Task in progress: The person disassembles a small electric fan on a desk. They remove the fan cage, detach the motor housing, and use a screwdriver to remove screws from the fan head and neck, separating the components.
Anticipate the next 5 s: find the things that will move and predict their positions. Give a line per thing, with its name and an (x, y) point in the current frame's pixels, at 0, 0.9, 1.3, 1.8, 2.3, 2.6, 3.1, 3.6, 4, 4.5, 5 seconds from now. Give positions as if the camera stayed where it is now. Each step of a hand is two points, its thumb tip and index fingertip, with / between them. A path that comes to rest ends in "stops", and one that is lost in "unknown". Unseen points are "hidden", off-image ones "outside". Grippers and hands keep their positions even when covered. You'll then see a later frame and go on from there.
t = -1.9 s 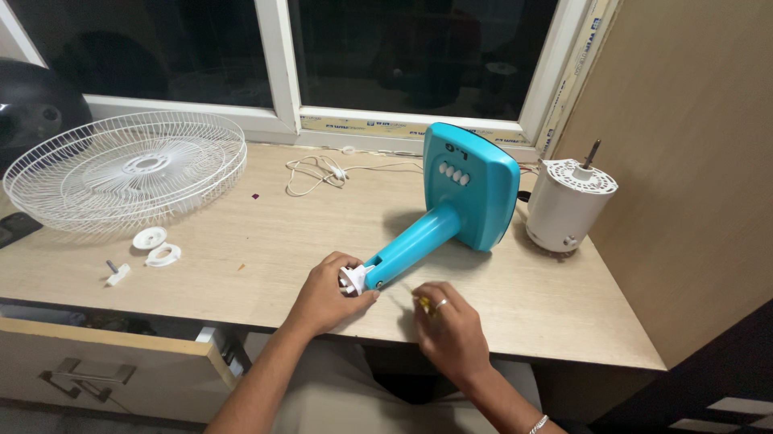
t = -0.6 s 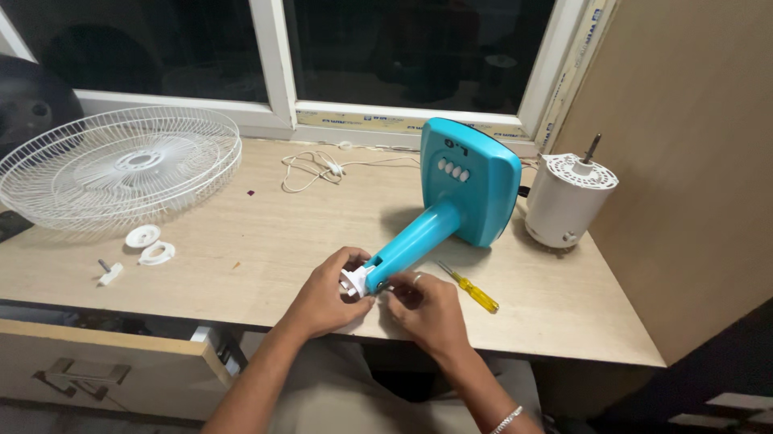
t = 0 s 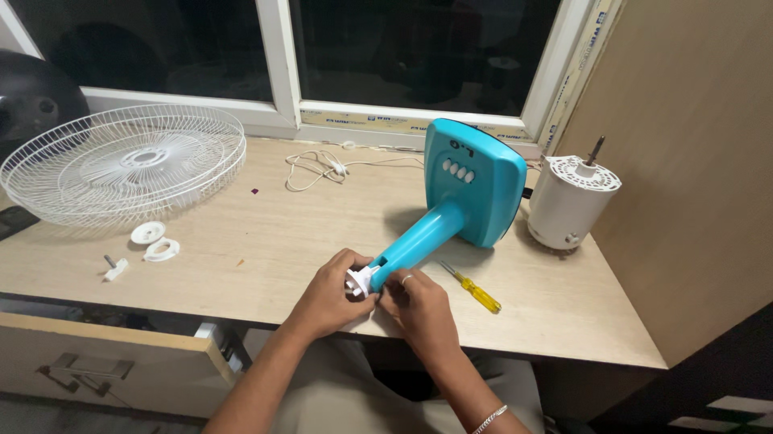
teal fan base with stem: (454, 207) (455, 207) (457, 206) (458, 206) (458, 206) (452, 200) (431, 183) (421, 180) (421, 180) (380, 176) (373, 178)
white plastic neck joint: (360, 281) (359, 277) (361, 278) (362, 281) (360, 279) (370, 281) (404, 274) (408, 283) (405, 282) (389, 277) (392, 281)
left hand: (375, 297)/(369, 265) (376, 293)/(371, 257) (371, 291)/(372, 257) (373, 288)/(369, 260) (371, 282)/(365, 260) (382, 283)/(371, 267) (402, 315)/(382, 249) (394, 297)/(394, 256) (405, 283)/(394, 262) (396, 281)/(394, 272) (382, 294)/(392, 279)
right hand: (380, 295)/(390, 279) (408, 278)/(404, 278) (411, 269)/(407, 275) (403, 290)/(384, 261) (406, 295)/(383, 257) (398, 273)/(412, 257) (391, 281)/(427, 243) (413, 264)/(426, 244) (426, 254)/(418, 251) (407, 264)/(407, 244) (375, 295)/(411, 243)

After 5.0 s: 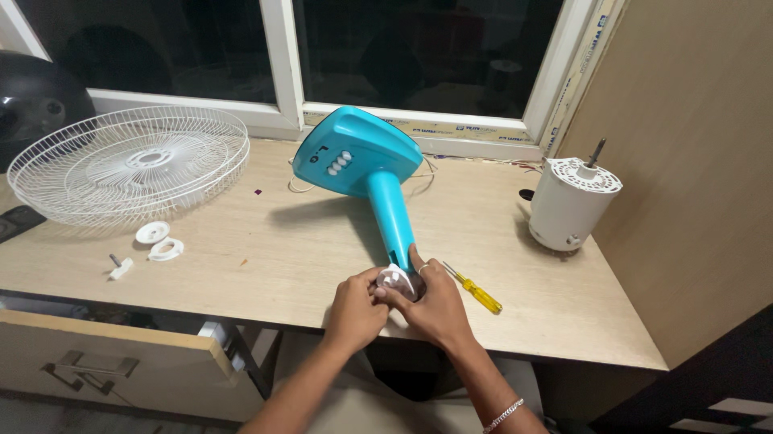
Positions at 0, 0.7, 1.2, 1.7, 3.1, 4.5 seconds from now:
teal fan base with stem: (376, 180) (377, 178) (386, 174) (390, 176) (395, 173) (381, 183)
white plastic neck joint: (394, 282) (395, 274) (407, 267) (414, 259) (462, 244) (477, 232)
left hand: (384, 295)/(394, 280) (394, 292)/(393, 276) (395, 286)/(395, 265) (402, 295)/(389, 249) (391, 290)/(389, 279) (386, 283)/(389, 281)
right hand: (377, 296)/(413, 245) (397, 282)/(416, 244) (406, 280)/(405, 263) (408, 269)/(411, 252) (424, 263)/(435, 253) (446, 241)/(453, 225)

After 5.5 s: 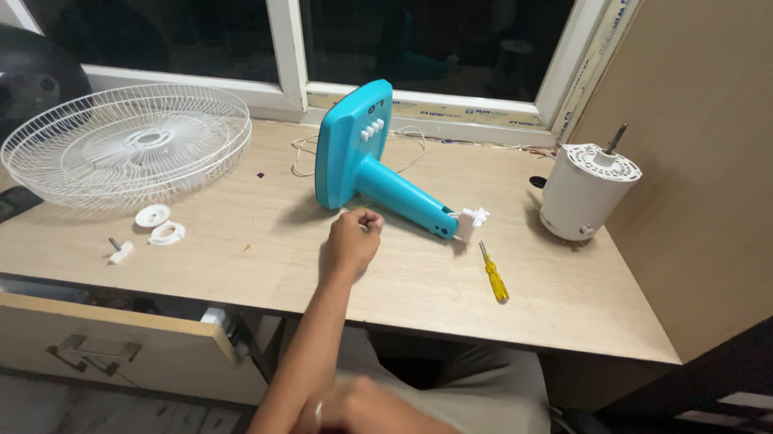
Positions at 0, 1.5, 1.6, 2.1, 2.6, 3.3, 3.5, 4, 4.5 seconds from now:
small metal screw: hidden hidden (429, 243) (418, 253) (413, 257) (412, 263) (413, 262) (415, 260) (422, 253)
metal sleeve pin: (365, 225) (372, 241) (387, 243) (394, 254) (403, 257) stops
left hand: (381, 221)/(379, 223) (388, 236)/(392, 234) (397, 245)/(401, 239) (404, 257)/(402, 252) (410, 259)/(408, 253) (412, 256)/(408, 259) (412, 260)/(409, 258) (409, 258)/(410, 254) (414, 280)/(406, 261)
right hand: outside (424, 255)/(419, 247) (427, 249)/(430, 245) (420, 261)/(423, 256) (416, 264)/(417, 256) (415, 269)/(416, 261) (416, 268)/(416, 260) (418, 265)/(417, 258) (428, 255)/(428, 255)

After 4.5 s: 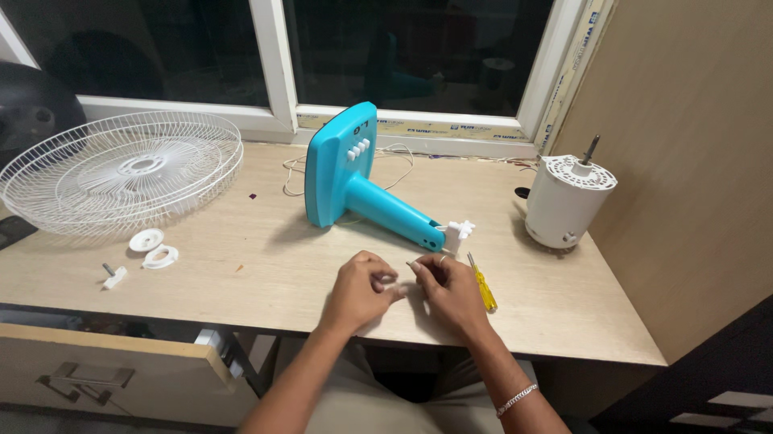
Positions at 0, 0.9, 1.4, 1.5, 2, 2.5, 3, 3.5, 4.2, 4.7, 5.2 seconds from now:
small metal screw: (411, 265) (406, 274) (418, 280) (419, 280) stops
metal sleeve pin: (396, 271) (398, 275) (407, 281) stops
left hand: (404, 292)/(396, 273) (402, 276)/(395, 278) (410, 284)/(405, 278) (412, 286)/(407, 279) (412, 288)/(408, 279) (410, 281)/(401, 282) (409, 289)/(404, 281) (408, 283)/(407, 273) stops
right hand: (416, 266)/(417, 266) (413, 273)/(407, 272) (422, 283)/(418, 277) (423, 283)/(418, 276) (422, 285)/(416, 278) (420, 286)/(416, 279) (421, 285)/(418, 281) (421, 289)/(416, 281) (420, 286)/(418, 278) (419, 287)/(416, 282) (415, 291)/(417, 283)

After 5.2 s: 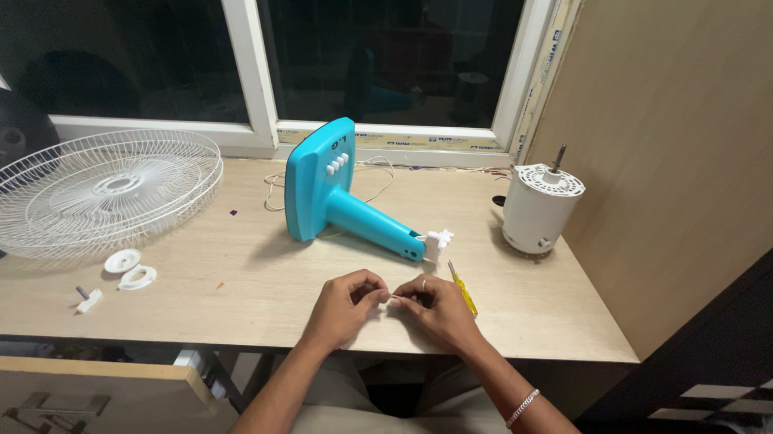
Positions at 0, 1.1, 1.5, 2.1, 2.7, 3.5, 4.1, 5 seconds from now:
left hand: (387, 293)/(383, 294) (386, 299)/(385, 282) (385, 289)/(381, 277) (385, 296)/(383, 278) (388, 291)/(384, 281) (387, 297)/(384, 277) (385, 292)/(385, 277) (377, 288)/(389, 272)

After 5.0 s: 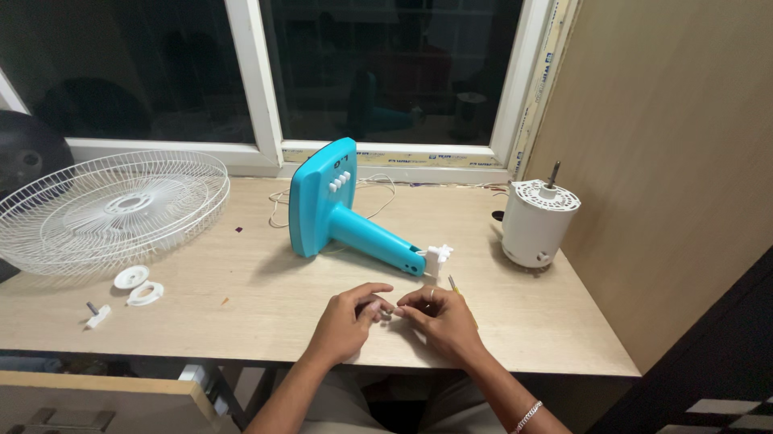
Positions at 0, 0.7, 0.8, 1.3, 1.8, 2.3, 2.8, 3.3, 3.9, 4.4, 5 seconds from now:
small metal screw: (397, 309) (397, 309) (397, 307) (399, 308) (397, 310) (395, 308) (393, 309) (383, 294) (193, 284) hidden hidden
metal sleeve pin: (389, 305) (389, 309) (388, 305) (390, 308) (389, 310) (387, 310) (384, 312) (375, 295) (184, 289) (176, 296) hidden
left hand: (381, 304)/(392, 288) (389, 315)/(390, 294) (388, 307)/(390, 289) (393, 313)/(392, 293) (389, 313)/(389, 296) (387, 305)/(390, 291) (391, 323)/(393, 307) (377, 298)/(377, 292) (192, 294)/(189, 286) (180, 301)/(174, 297) (192, 286)/(183, 284)

